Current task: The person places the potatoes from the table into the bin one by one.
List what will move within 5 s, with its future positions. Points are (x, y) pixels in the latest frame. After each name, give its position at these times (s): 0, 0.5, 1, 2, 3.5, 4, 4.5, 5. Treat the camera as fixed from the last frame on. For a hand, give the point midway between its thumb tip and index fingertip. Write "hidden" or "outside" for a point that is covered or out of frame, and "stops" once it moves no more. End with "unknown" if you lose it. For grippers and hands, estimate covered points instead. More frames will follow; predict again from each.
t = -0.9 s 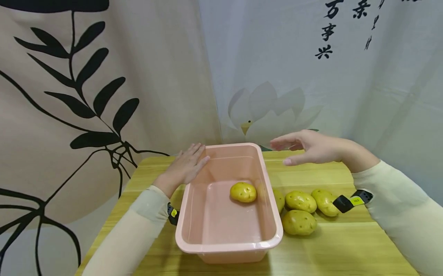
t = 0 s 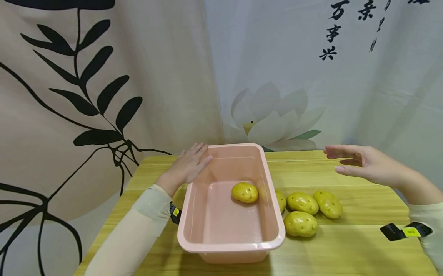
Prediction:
right hand: (326, 159) (341, 164) (340, 174) (332, 187) (320, 196) stops

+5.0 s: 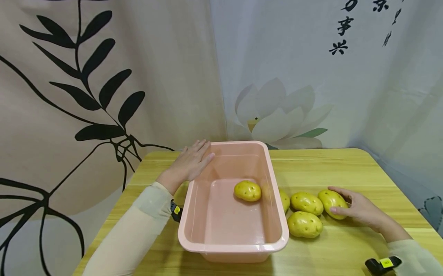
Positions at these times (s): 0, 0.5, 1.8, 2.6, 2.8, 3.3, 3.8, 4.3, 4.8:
yellow potato: (333, 204) (334, 204) (332, 186) (325, 171) (322, 169) (317, 165) (309, 163) (298, 159) (285, 154)
right hand: (325, 198) (325, 197) (325, 182) (317, 167) (315, 164) (310, 161) (302, 158) (290, 155) (277, 150)

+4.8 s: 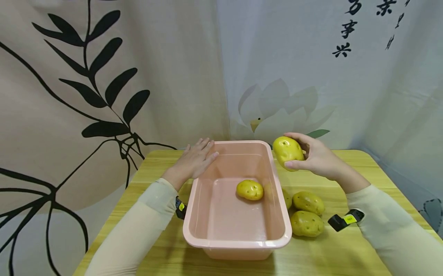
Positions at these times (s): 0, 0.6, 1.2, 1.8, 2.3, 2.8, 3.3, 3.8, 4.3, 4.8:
yellow potato: (289, 153) (273, 146) (263, 142) (247, 139) (240, 141) (233, 146) (233, 155) (234, 161) (237, 178) (242, 219)
right hand: (281, 150) (267, 142) (255, 137) (241, 134) (234, 135) (228, 141) (227, 152) (227, 161) (228, 171) (228, 173)

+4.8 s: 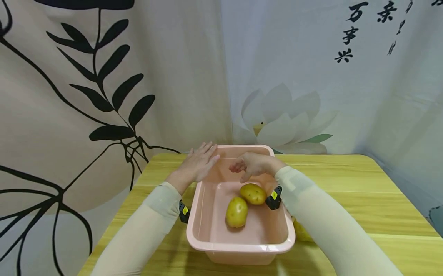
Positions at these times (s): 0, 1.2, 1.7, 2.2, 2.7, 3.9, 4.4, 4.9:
right hand: (231, 176) (230, 173) (230, 171) (228, 161) (235, 151) (273, 154) (291, 156) (307, 158)

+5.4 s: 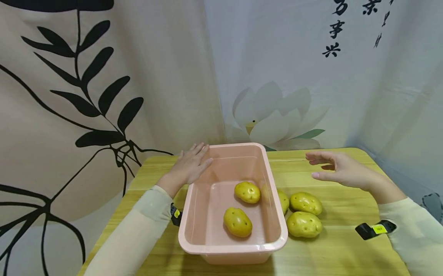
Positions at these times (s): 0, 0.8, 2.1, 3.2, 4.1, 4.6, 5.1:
yellow potato: (306, 204) (306, 204) (303, 202) (300, 200) (300, 197) (303, 195) (305, 192)
right hand: (305, 165) (307, 187) (298, 197) (292, 197) (290, 197) (291, 194) (293, 191)

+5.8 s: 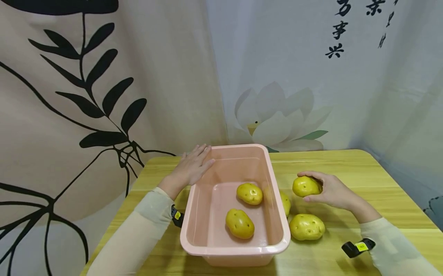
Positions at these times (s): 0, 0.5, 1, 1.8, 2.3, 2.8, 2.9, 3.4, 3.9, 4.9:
yellow potato: (307, 187) (309, 181) (311, 175) (301, 162) (289, 158) (270, 154) (266, 153) (247, 148) (239, 149) (233, 163)
right hand: (297, 186) (298, 181) (299, 174) (289, 163) (279, 158) (259, 155) (255, 154) (237, 149) (229, 148) (222, 160)

